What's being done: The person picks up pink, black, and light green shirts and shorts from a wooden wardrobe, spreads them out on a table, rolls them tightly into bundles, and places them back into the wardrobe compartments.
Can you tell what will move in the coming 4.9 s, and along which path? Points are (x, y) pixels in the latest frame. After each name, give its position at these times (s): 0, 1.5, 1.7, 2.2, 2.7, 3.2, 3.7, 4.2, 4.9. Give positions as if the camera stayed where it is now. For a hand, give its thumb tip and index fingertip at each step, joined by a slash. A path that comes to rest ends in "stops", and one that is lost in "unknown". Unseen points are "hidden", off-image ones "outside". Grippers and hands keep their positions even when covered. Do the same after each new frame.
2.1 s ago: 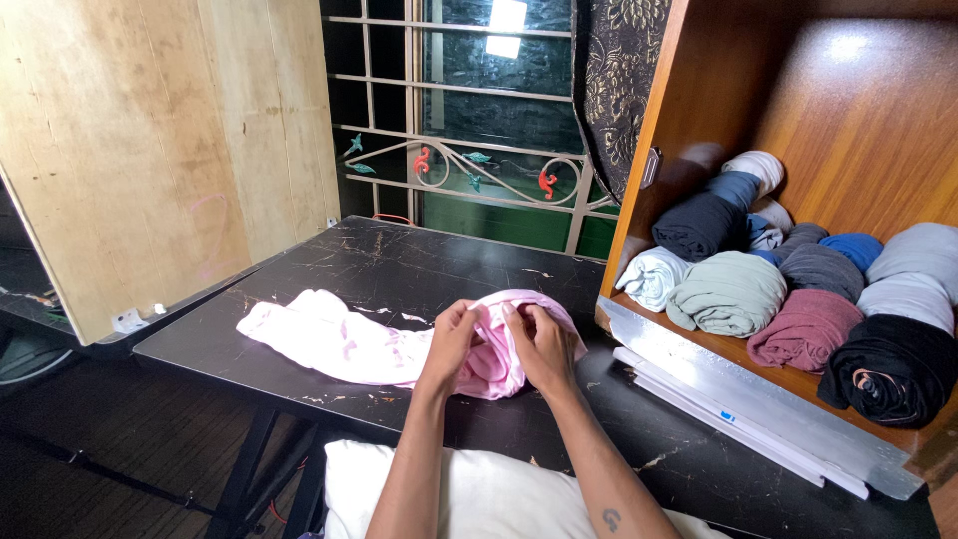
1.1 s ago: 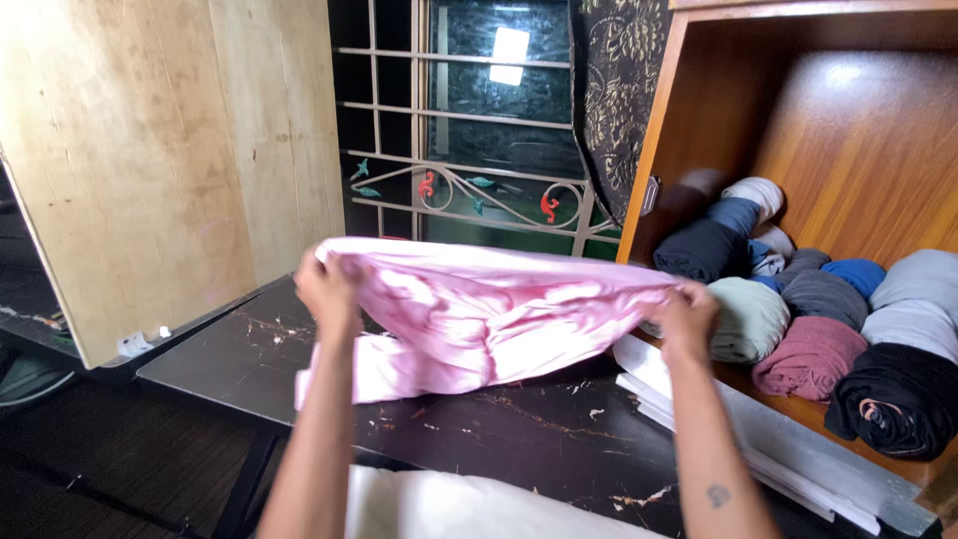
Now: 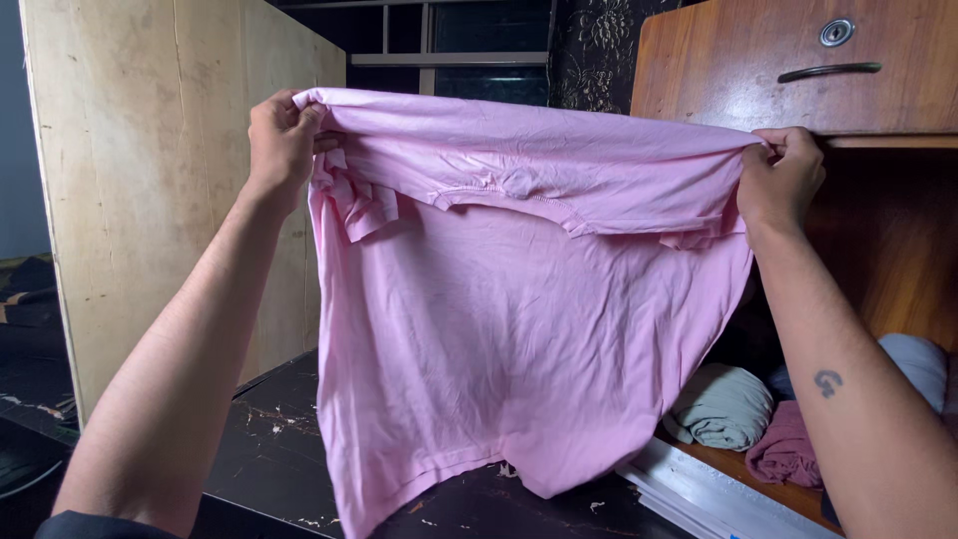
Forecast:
pink t-shirt: (516, 292) (484, 459) (487, 459) (497, 398) (487, 333) (504, 286) (492, 283) (483, 355) (459, 468)
left hand: (318, 101)/(326, 100) (389, 442)/(389, 431) (406, 435)/(401, 415) (397, 335)/(383, 304) (345, 183)/(336, 165) (326, 96)/(313, 89) (315, 110)/(310, 102) (334, 204)/(339, 197) (356, 453)/(372, 404)
right hand: (758, 147)/(759, 137) (559, 450)/(553, 450) (559, 404)/(553, 408) (587, 340)/(592, 316) (660, 207)/(658, 194) (693, 127)/(724, 131) (680, 138)/(717, 143) (626, 229)/(642, 234) (566, 455)/(560, 409)

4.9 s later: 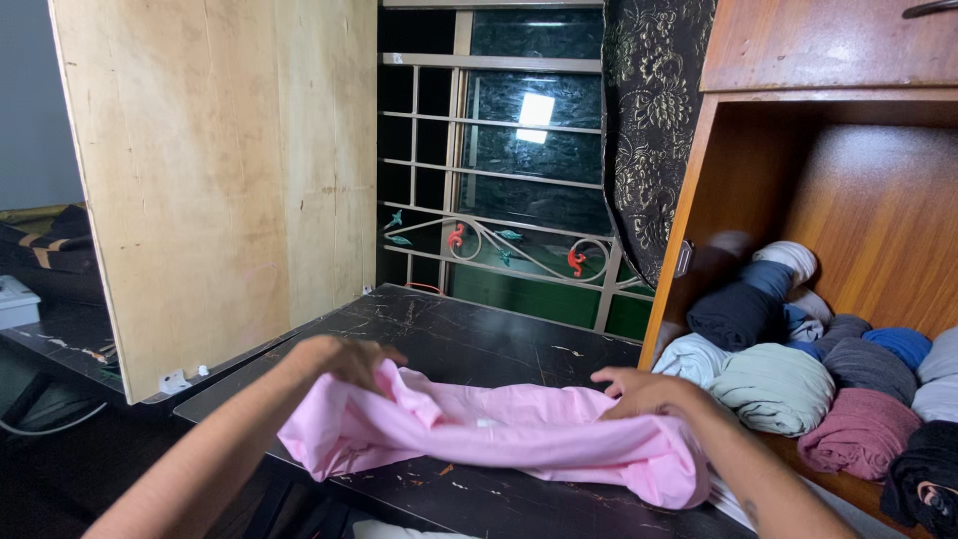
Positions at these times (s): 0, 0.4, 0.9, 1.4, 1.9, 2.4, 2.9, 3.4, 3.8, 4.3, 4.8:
pink t-shirt: (491, 431) (498, 446) (486, 321) (472, 379) (483, 389) (487, 408) (496, 407) (515, 391) (495, 388) (477, 368) (463, 365)
left hand: (389, 410)/(405, 361) (393, 440)/(409, 405) (398, 308)/(407, 262) (366, 378)/(363, 376) (404, 362)/(415, 347) (447, 404)/(422, 372) (453, 401)/(428, 367) (465, 415)/(452, 367) (435, 408)/(420, 374) (479, 405)/(477, 381) (530, 418)/(507, 423)
right hand: (603, 426)/(597, 378) (593, 450)/(587, 435) (580, 340)/(581, 315) (592, 389)/(591, 389) (554, 372)/(555, 366) (538, 418)/(556, 392) unknown

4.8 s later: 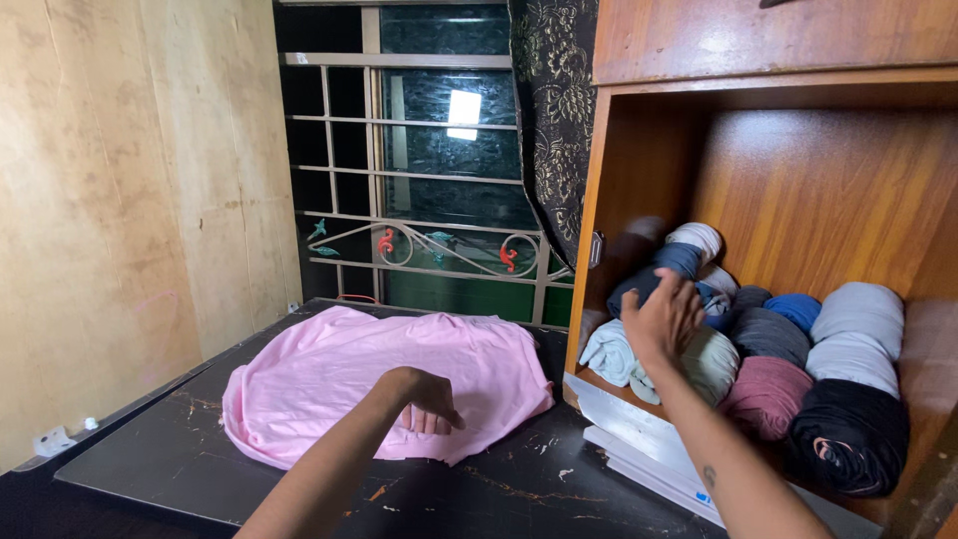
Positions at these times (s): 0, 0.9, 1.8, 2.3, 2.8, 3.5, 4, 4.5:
black t-shirt: (632, 293) (651, 296) (532, 405) (489, 432) (483, 429) (458, 416) (477, 418) (461, 433)
left hand: (465, 426)/(444, 435) (539, 400)/(550, 391) (471, 357)/(476, 336) (456, 390)/(464, 381) (454, 388)/(440, 371) (429, 393)/(460, 387) (444, 392)/(440, 402) (450, 393)/(446, 377)
right hand: (631, 290)/(656, 275) (643, 283)/(682, 282) (582, 353)/(567, 352) (509, 403)/(515, 392) (484, 417)/(518, 387) (499, 405)/(481, 413) (522, 396)/(505, 393) (497, 411)/(491, 411)

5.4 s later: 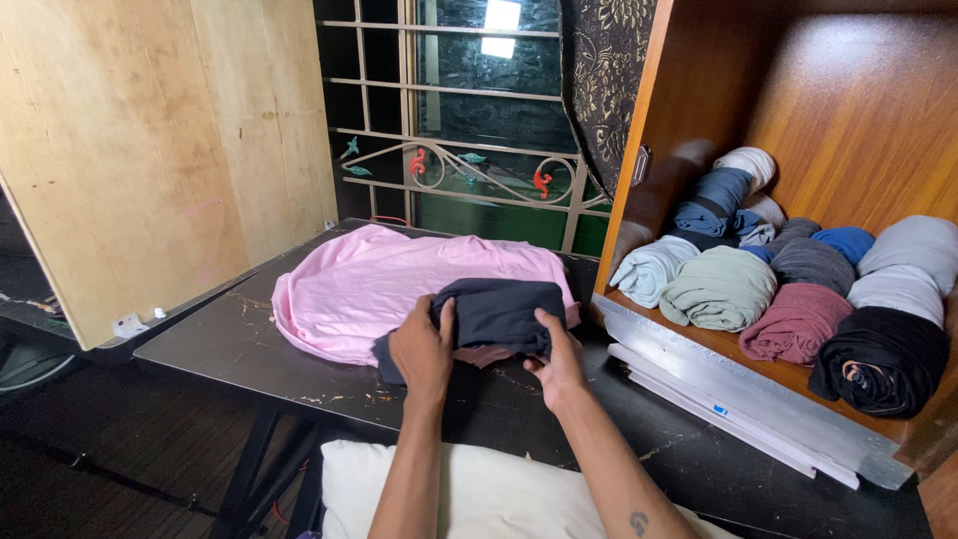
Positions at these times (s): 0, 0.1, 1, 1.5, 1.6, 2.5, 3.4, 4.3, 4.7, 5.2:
black t-shirt: (482, 319) (475, 325) (475, 330) (471, 340) (475, 343) (475, 343) (475, 340) (467, 366) stops
left hand: (454, 303)/(441, 304) (444, 308)/(424, 298) (468, 325)/(470, 303) (453, 311)/(444, 291) (476, 310)/(472, 297) (490, 318)/(484, 310) (480, 315)/(484, 333) (435, 308)/(428, 300) (458, 360)/(456, 345) (457, 292)/(453, 296)
right hand: (542, 309)/(537, 320) (533, 317)/(538, 326) (511, 321)/(491, 334) (520, 323)/(531, 327) (526, 318)/(533, 321) (526, 325)/(535, 303) (506, 320)/(525, 302) (582, 308)/(585, 304) (516, 369)/(537, 356) (539, 323)/(546, 320)

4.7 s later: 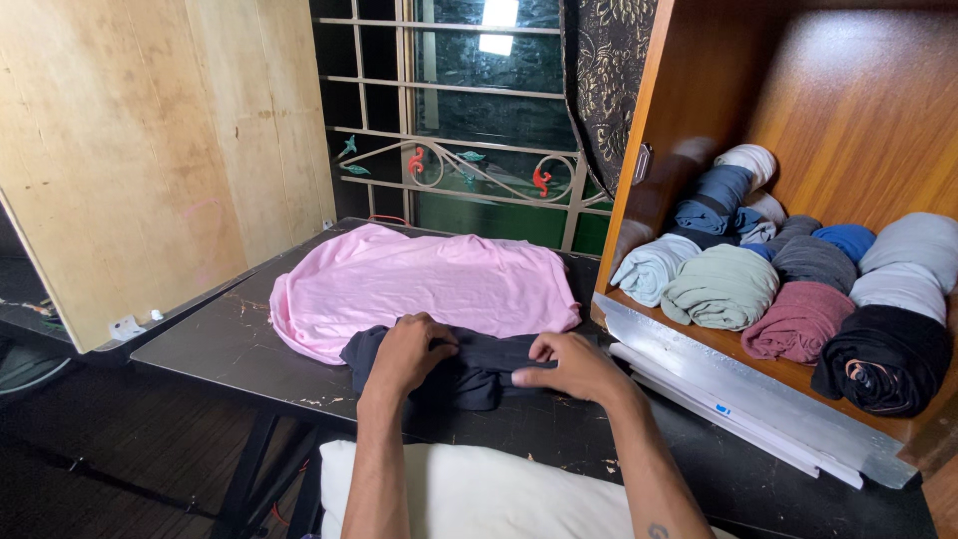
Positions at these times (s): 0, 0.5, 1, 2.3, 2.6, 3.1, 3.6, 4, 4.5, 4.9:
black t-shirt: (467, 368) (468, 361) (476, 347) (439, 251) (439, 205) (449, 244) (433, 206) (442, 207) (435, 157) (449, 170)
left hand: (458, 361)/(456, 346) (455, 293)/(451, 297) (402, 297)/(423, 274) (318, 181)/(305, 151) (283, 103)/(316, 79) (284, 97)/(289, 67) (273, 86)/(274, 109) (323, 80)/(334, 109) (335, 72)/(319, 45) (346, 155)/(338, 141)
right hand: (516, 370)/(537, 357) (539, 324)/(546, 320) (566, 339)/(565, 320) (574, 213)/(596, 173) (632, 127)/(621, 113) (593, 164)/(604, 122) (583, 113)/(574, 126) (556, 114)/(559, 117) (550, 101)/(556, 84) (543, 155)/(551, 141)

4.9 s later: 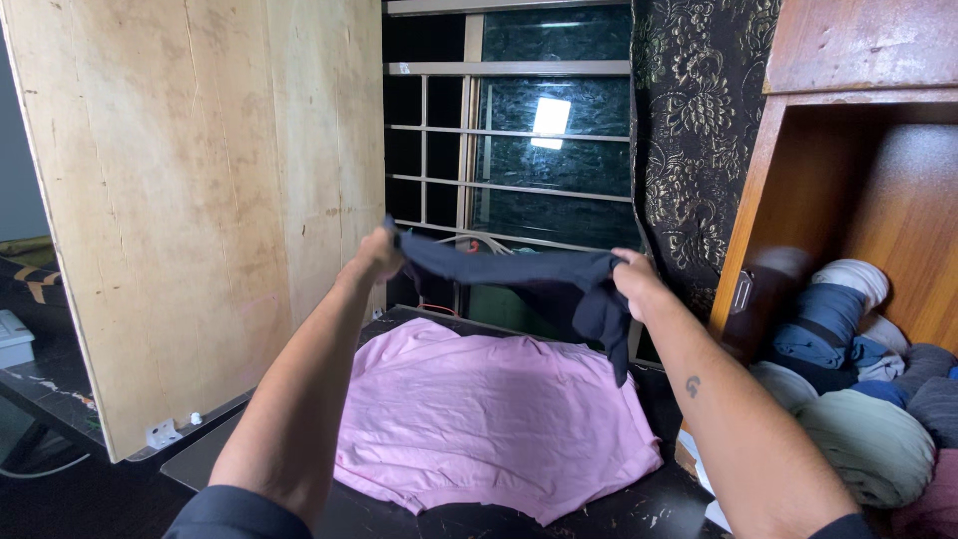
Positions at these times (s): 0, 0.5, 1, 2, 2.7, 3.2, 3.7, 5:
black t-shirt: (509, 277) (489, 366) (497, 395) (489, 427) stops
light green rolled garment: (865, 446) (865, 446) (865, 446) (882, 463) (923, 422) (845, 447) (844, 431) (642, 518)
left hand: (403, 255)/(397, 240) (358, 378)/(368, 347) (300, 413)/(313, 398) (599, 453)/(596, 421) (692, 493)/(692, 458) (704, 509)/(697, 468) (681, 351)/(656, 327) (578, 442)/(572, 412)
right hand: (608, 262)/(615, 247) (587, 391)/(593, 362) (620, 432)/(631, 435) (841, 496)/(824, 388) (890, 435)/(871, 365) (836, 462)/(842, 391) (799, 415)/(780, 334) (642, 444)/(604, 441)

